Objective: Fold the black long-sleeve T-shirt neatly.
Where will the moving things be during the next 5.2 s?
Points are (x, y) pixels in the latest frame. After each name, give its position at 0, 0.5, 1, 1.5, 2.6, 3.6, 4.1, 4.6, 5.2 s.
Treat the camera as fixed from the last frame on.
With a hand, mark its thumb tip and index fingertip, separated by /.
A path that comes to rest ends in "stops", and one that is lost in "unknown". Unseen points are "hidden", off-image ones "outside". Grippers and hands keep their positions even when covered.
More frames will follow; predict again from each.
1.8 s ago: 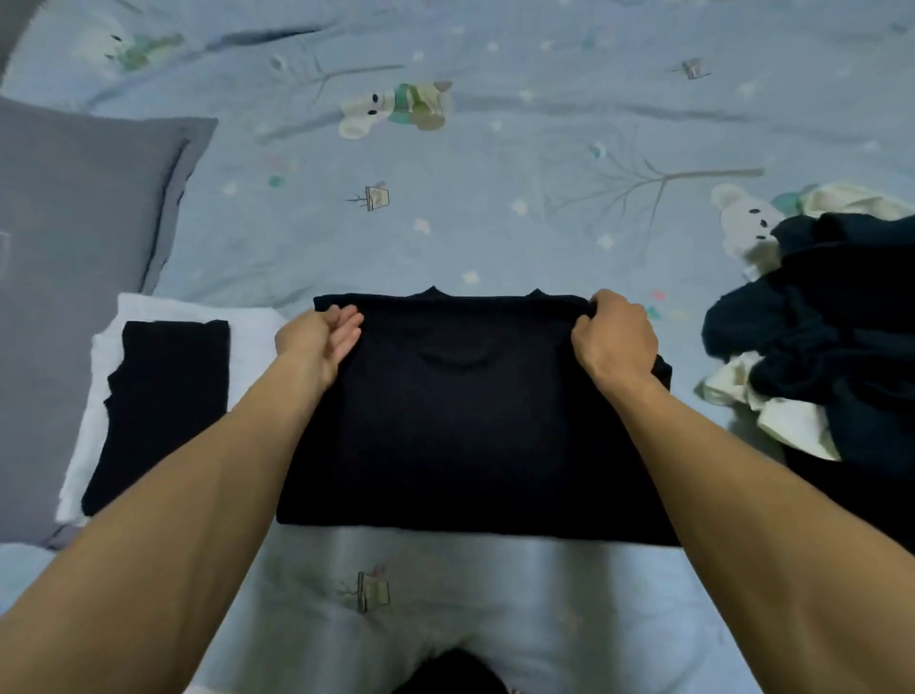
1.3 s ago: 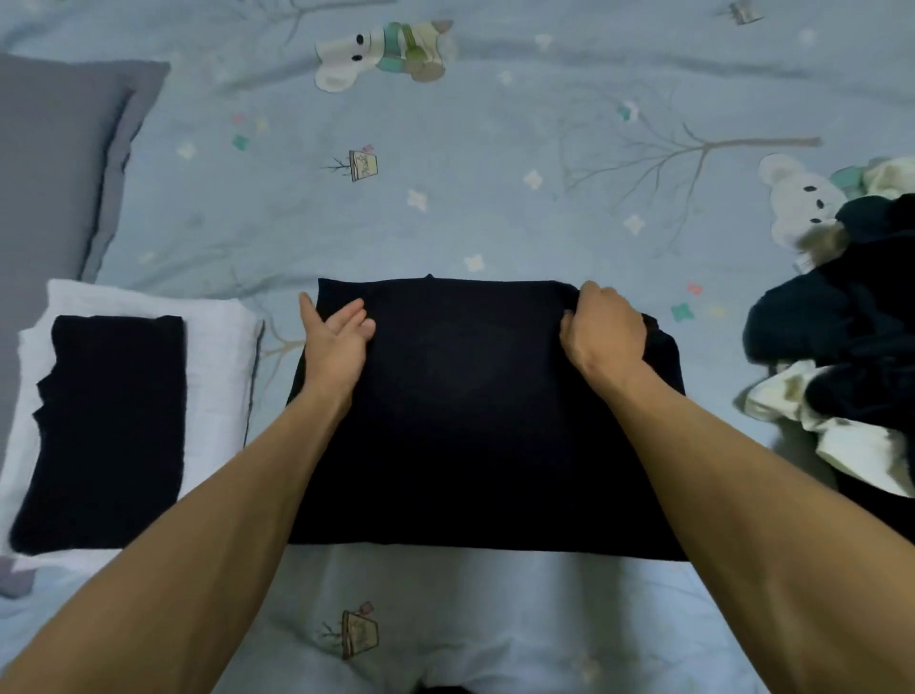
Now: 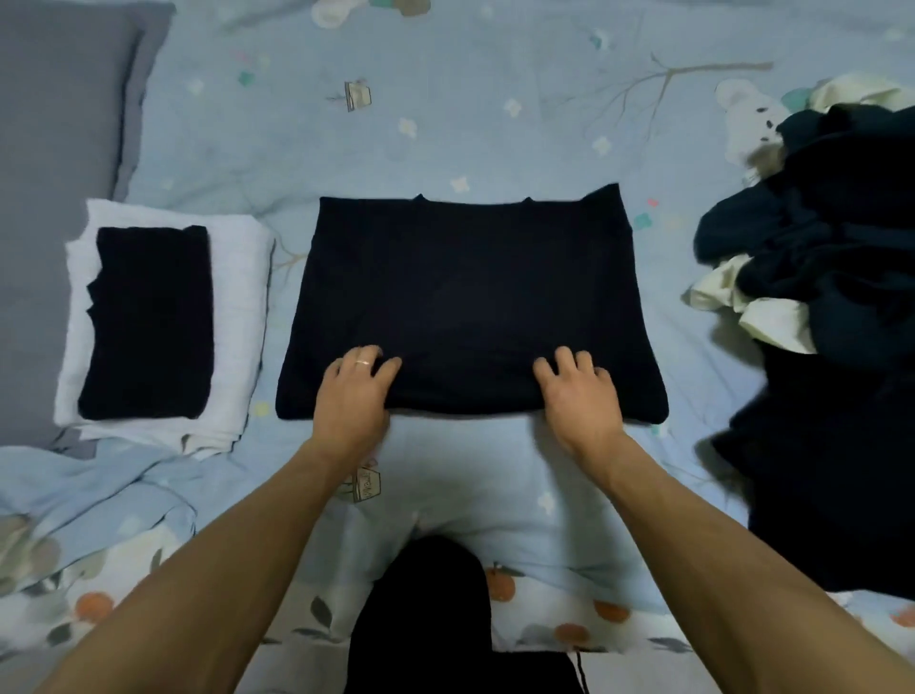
black long-sleeve T-shirt: (469, 308) (444, 479) (456, 367) (486, 403) (407, 372) (410, 383) (393, 374) (107, 457) (160, 317)
left hand: (373, 410)/(387, 362) (243, 321)/(259, 313) (427, 344)/(434, 325) (589, 341)/(639, 344) (358, 333)/(335, 325) (399, 322)/(371, 280) (325, 310)/(324, 301) outside (109, 289)/(74, 241)
right hand: (562, 402)/(547, 365) (658, 328)/(670, 311) (625, 367)/(635, 358) (608, 409)/(607, 408) (432, 358)/(446, 332) (413, 327)/(421, 278) (422, 316)/(443, 296) (156, 404)/(179, 360) (156, 301)/(217, 249)

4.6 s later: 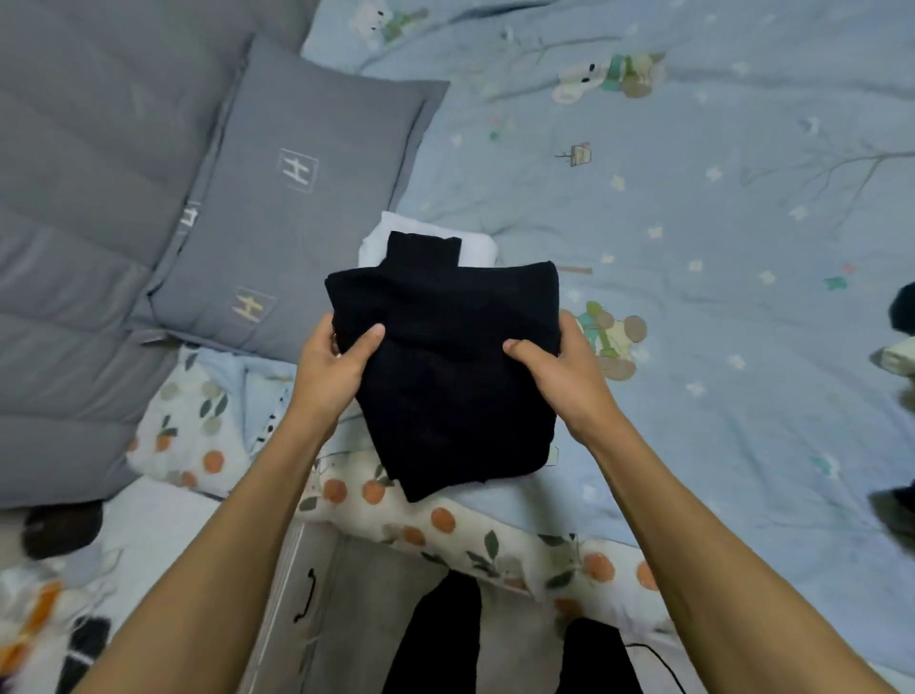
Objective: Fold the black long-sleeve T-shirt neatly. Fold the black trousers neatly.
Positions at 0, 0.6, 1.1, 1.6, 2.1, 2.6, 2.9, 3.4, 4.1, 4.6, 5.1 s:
black long-sleeve T-shirt: (450, 369) (414, 298) (405, 297) stops
black trousers: outside outside outside outside outside outside outside (671, 410) (531, 442) (610, 457) (534, 402)
left hand: (381, 325)/(370, 310) (396, 273)/(380, 239) (389, 285)/(381, 258) (495, 350)/(512, 345) outside outside outside (671, 585)/(633, 422) (417, 471)/(402, 420) (528, 519)/(572, 472) (434, 467)/(479, 390)
right hand: (507, 340)/(523, 317) (424, 286)/(468, 257) (418, 301)/(436, 259) (614, 395)/(604, 377) outside outside outside outside (631, 546)/(616, 545) (613, 481)/(644, 427) (653, 541)/(647, 501)

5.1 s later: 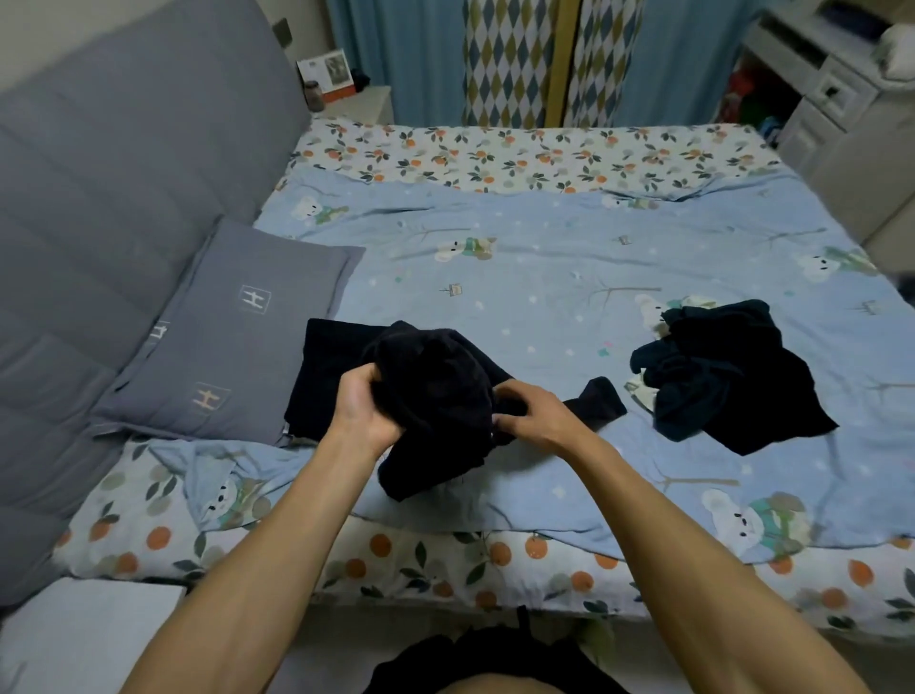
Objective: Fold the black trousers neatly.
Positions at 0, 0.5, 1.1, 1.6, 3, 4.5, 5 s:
black trousers: (440, 403) (508, 423) (537, 433) (493, 416) (529, 455) outside outside
left hand: (401, 372)/(415, 353) (486, 465)/(477, 373) (511, 453)/(527, 420) (471, 348)/(475, 357) (453, 440)/(464, 415) unknown
right hand: (493, 416)/(490, 403) (512, 344)/(512, 357) (598, 368)/(594, 357) (600, 324)/(588, 338) (639, 442)/(611, 421) unknown

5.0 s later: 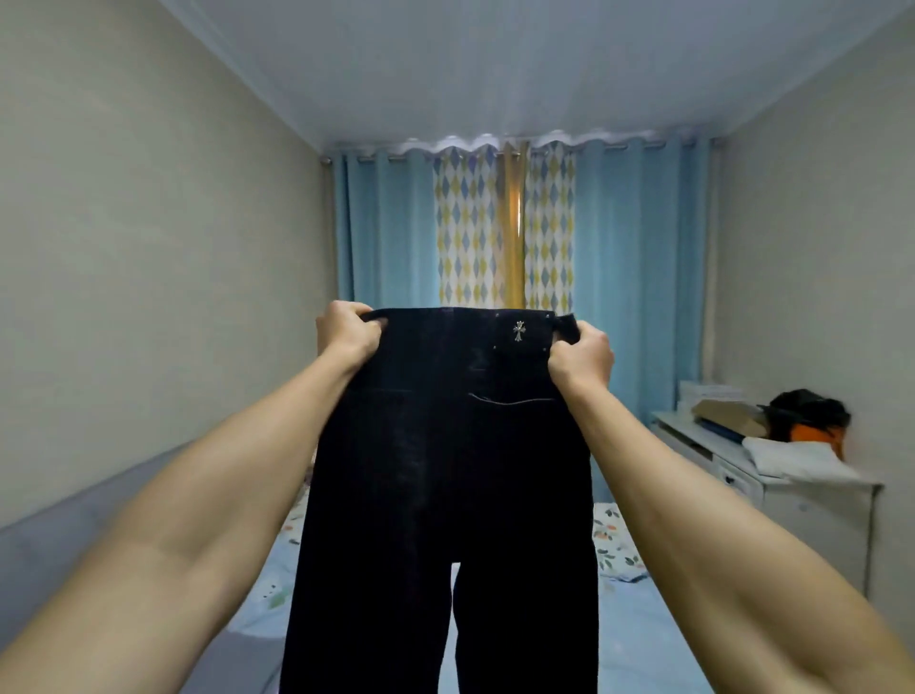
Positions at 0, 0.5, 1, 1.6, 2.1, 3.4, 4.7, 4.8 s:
black trousers: (450, 515) (463, 473) outside outside outside outside outside outside
left hand: (385, 319)/(383, 323) (366, 339)/(380, 335) outside outside outside outside outside outside
right hand: (563, 343)/(552, 340) (563, 359)/(545, 339) outside outside outside outside outside outside

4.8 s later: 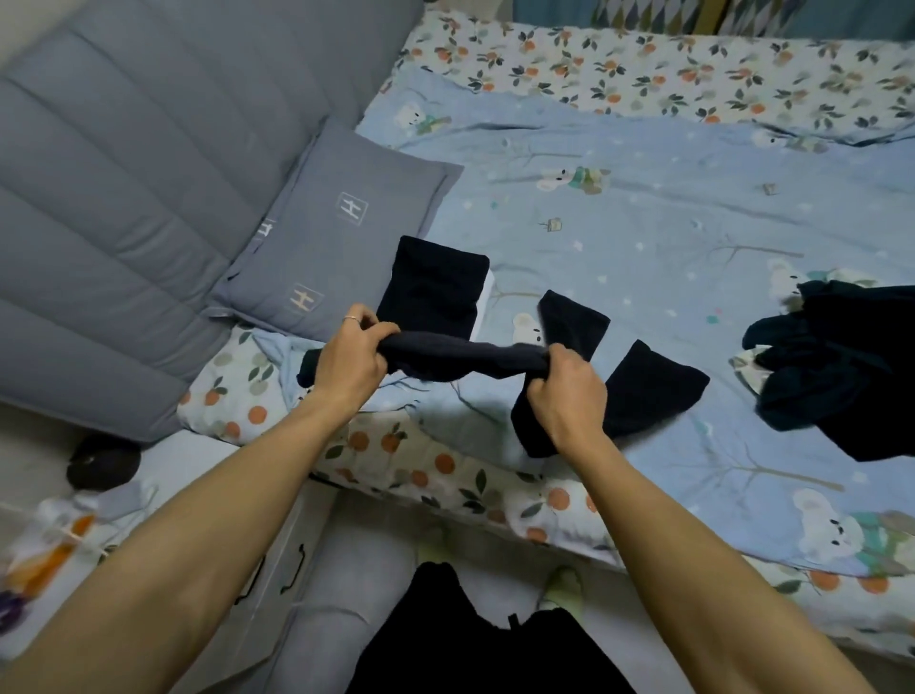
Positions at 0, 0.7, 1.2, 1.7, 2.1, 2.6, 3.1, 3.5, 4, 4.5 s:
black trousers: (515, 369) (443, 432) (481, 435) (508, 447) (508, 456) (562, 450) (607, 461) (595, 464) (577, 462) (596, 467)
left hand: (374, 353)/(395, 334) (394, 438)/(402, 430) (540, 433)/(542, 423) (594, 480)/(587, 475) (581, 465)/(578, 448) (643, 435)/(650, 429) (687, 480)/(664, 443) (672, 520)/(667, 485) (628, 520)/(629, 507) (574, 458)/(561, 442)
right hand: (547, 375)/(546, 370) (468, 443)/(479, 444) (610, 436)/(607, 419) (640, 446)/(634, 439) (639, 467)/(643, 455) (712, 443)/(731, 453) (759, 490)/(758, 457) (714, 520)/(713, 487) (714, 534)/(710, 525) (653, 477)/(643, 467)

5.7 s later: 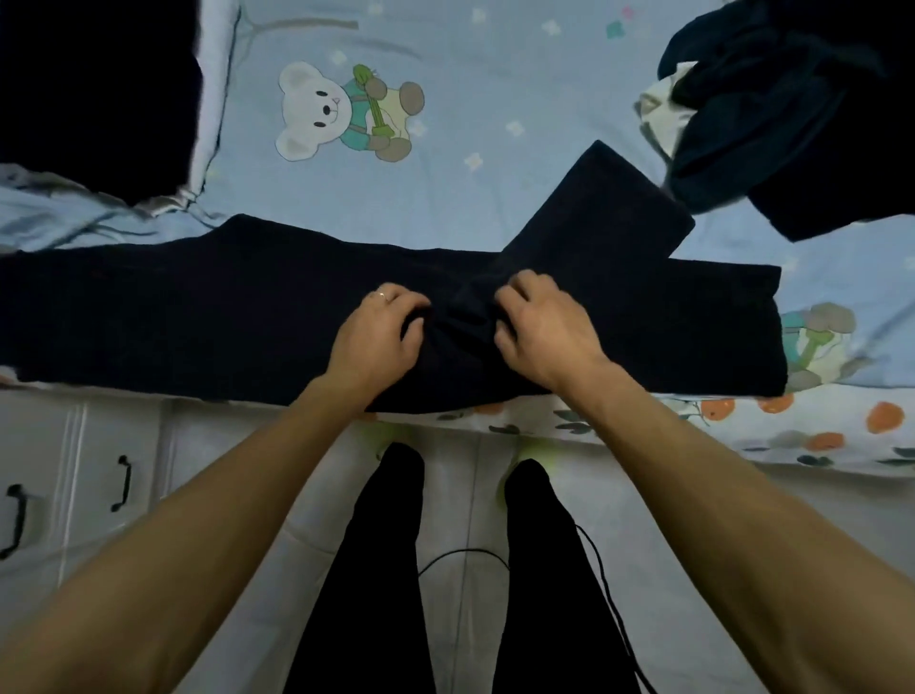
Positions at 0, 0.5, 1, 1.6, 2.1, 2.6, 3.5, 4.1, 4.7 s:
black trousers: (386, 322) (404, 320) (447, 329) (493, 325) (538, 325) (598, 333) (173, 312) (183, 318) (215, 316)
left hand: (418, 317)/(422, 300) (423, 237)/(423, 242) (541, 272)/(527, 271) (644, 274)/(625, 278) (677, 285)/(660, 256) (872, 275)/(820, 307) outside (26, 321)/(1, 294) (262, 276)/(258, 220)
right hand: (500, 322)/(502, 294) (548, 310)/(569, 308) (632, 318)/(637, 311) (730, 324)/(783, 288) (785, 330)/(775, 332) (832, 366)/(826, 323) (194, 293)/(194, 280) (110, 306)/(127, 301) (358, 297)/(396, 276)

